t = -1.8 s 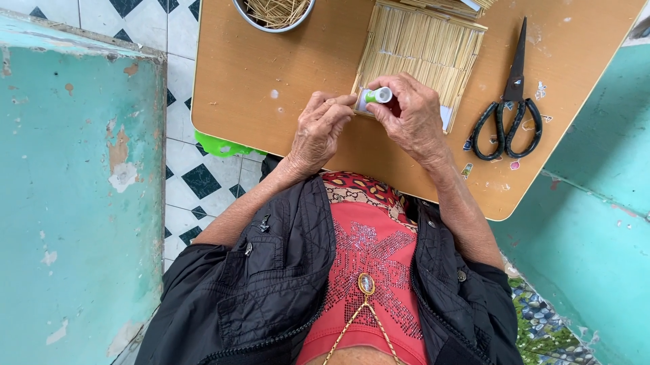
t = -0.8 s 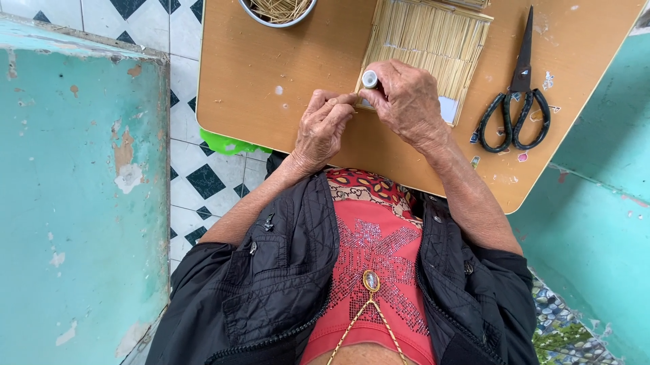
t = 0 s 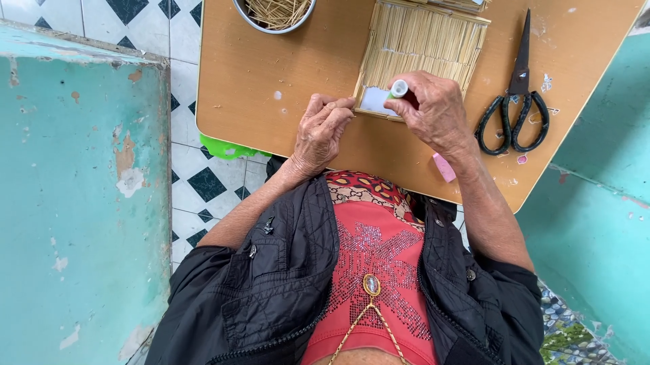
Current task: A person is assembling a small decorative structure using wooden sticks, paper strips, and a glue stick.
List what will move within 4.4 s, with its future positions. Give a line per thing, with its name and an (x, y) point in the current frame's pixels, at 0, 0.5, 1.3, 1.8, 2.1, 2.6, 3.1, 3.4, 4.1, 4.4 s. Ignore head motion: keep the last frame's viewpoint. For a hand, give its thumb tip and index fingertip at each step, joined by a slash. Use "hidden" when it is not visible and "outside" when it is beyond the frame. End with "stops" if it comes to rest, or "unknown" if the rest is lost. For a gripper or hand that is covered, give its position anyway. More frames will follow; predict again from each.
green and white glue stick: (396, 91) (388, 76) (425, 92) (429, 96) (413, 102) (404, 104) (386, 95) (374, 94) (365, 99) (368, 95)
thin wooden stick: hidden hidden hidden hidden (362, 97) (368, 103) (334, 97) stops
left hand: (350, 114)/(351, 117) (349, 114)/(351, 113) (351, 114)/(353, 118) (351, 110)/(359, 113) (361, 105)/(372, 109) (366, 105)/(375, 112) (333, 100)/(343, 105) stops
right hand: (385, 98)/(391, 87) (372, 87)/(382, 77) (410, 93)/(420, 84) (423, 103)/(432, 83) (408, 112)/(420, 92) (398, 112)/(410, 94) (376, 100)/(384, 86) (365, 99)/(371, 87) (357, 105)/(360, 93) (359, 101)/(363, 87)

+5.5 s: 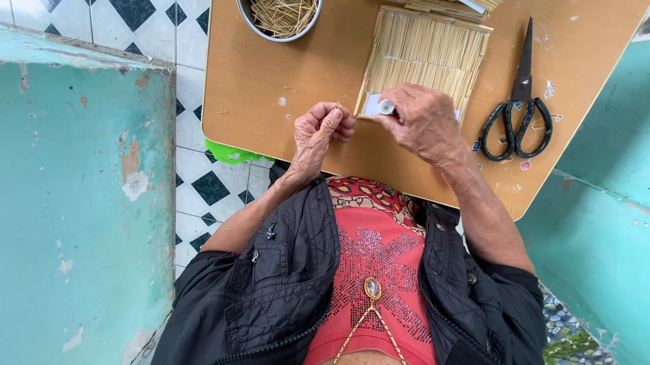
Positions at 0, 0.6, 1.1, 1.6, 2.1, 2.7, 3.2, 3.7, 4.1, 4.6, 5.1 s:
green and white glue stick: (386, 107) (464, 56) (519, 38) stops
thin wooden stick: hidden hidden hidden hidden hidden hidden hidden (358, 110) (379, 105) (370, 110) hidden
thin wooden stick: (338, 105) (340, 105) (343, 101) (343, 102) (343, 102) (342, 103) (341, 104) (350, 110) (353, 103) (343, 101) hidden
left hand: (338, 109)/(348, 113) (339, 111)/(347, 114) (340, 110)/(348, 113) (340, 110)/(348, 113) (339, 110)/(347, 112) (338, 108)/(347, 113) (337, 109)/(347, 113) (350, 113)/(358, 115) (353, 106)/(361, 108) (346, 104)/(352, 105) (348, 106)/(354, 108)
right hand: (378, 114)/(382, 102) (454, 78)/(468, 47) (507, 48)/(528, 33) (510, 45)/(537, 23) (505, 71)/(524, 59) (386, 102)/(369, 103) (386, 101)/(370, 106) (364, 107)/(364, 106) (382, 96)/(384, 103) (379, 105)/(385, 116) (377, 106)/(385, 114)

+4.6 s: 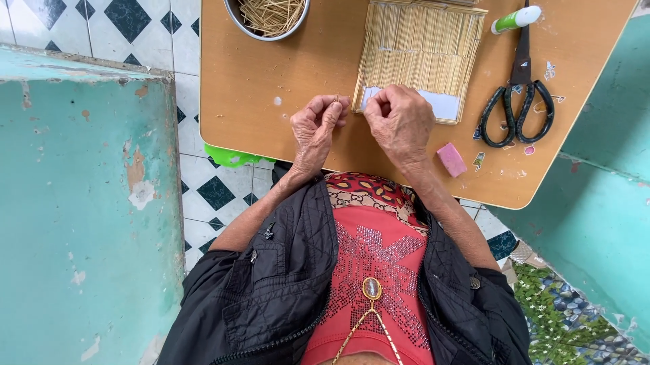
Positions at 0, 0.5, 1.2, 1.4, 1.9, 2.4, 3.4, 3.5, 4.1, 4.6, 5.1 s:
right hand: (374, 100)/(380, 111) (372, 101)/(380, 108) (367, 103)/(377, 110) (372, 100)/(382, 111) (392, 86)/(396, 98) (385, 102)/(379, 103) (379, 109)/(371, 109) (378, 108)/(369, 108) (379, 102)/(369, 97) (377, 106)/(368, 108) (381, 99)/(370, 97)

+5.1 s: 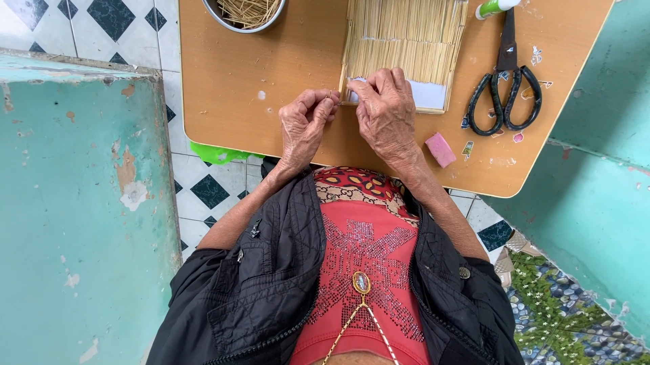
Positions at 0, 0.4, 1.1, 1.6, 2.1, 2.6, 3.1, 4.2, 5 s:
left hand: (330, 99)/(336, 101) (330, 98)/(337, 102) (330, 98)/(336, 101) (329, 99)/(337, 102) (331, 98)/(337, 103) (340, 102)/(343, 103) (352, 108)/(356, 109) (352, 100)/(356, 102) (337, 91)/(341, 92)
right hand: (364, 91)/(352, 88) (361, 99)/(352, 101) (360, 95)/(350, 96) (358, 93)/(347, 96) (354, 98)/(348, 96) (352, 100)/(350, 93) (357, 98)/(358, 100) (364, 85)/(364, 99) (374, 66)/(376, 83)

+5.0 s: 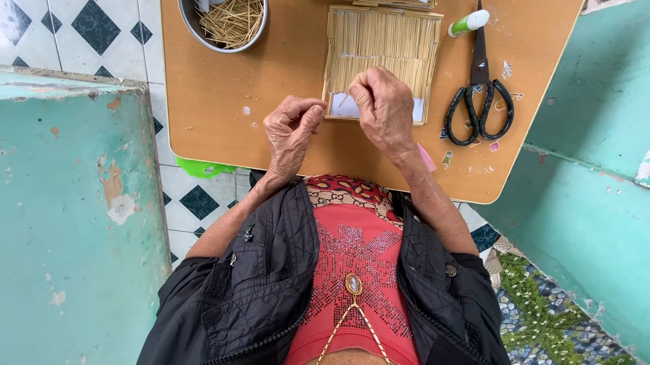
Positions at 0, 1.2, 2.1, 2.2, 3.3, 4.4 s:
thin wooden stick: (343, 101) (331, 106) hidden hidden hidden hidden
right hand: (354, 80)/(358, 95) (339, 92)/(345, 101) (345, 105)/(337, 107) (346, 108)/(336, 108) (341, 107)/(336, 105) (341, 106)/(341, 112)

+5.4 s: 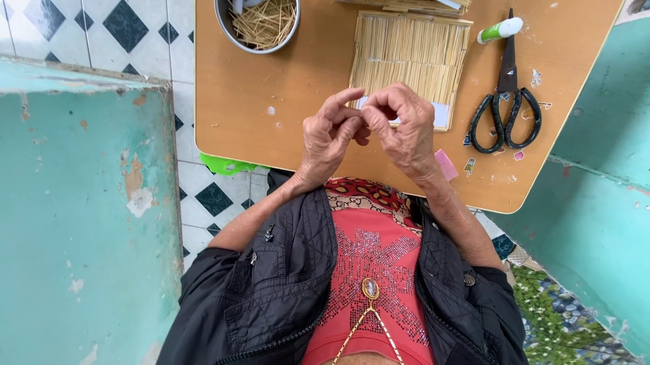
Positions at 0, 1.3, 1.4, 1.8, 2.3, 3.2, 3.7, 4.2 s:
left hand: (359, 116)/(362, 93) (330, 107)/(334, 110) stops
right hand: (361, 103)/(364, 108) (366, 109)/(354, 94) (371, 108)/(358, 95) (368, 108)/(351, 98) (363, 105)/(357, 87) (353, 113)/(345, 78) (370, 95)/(367, 86) (358, 97)/(360, 86)

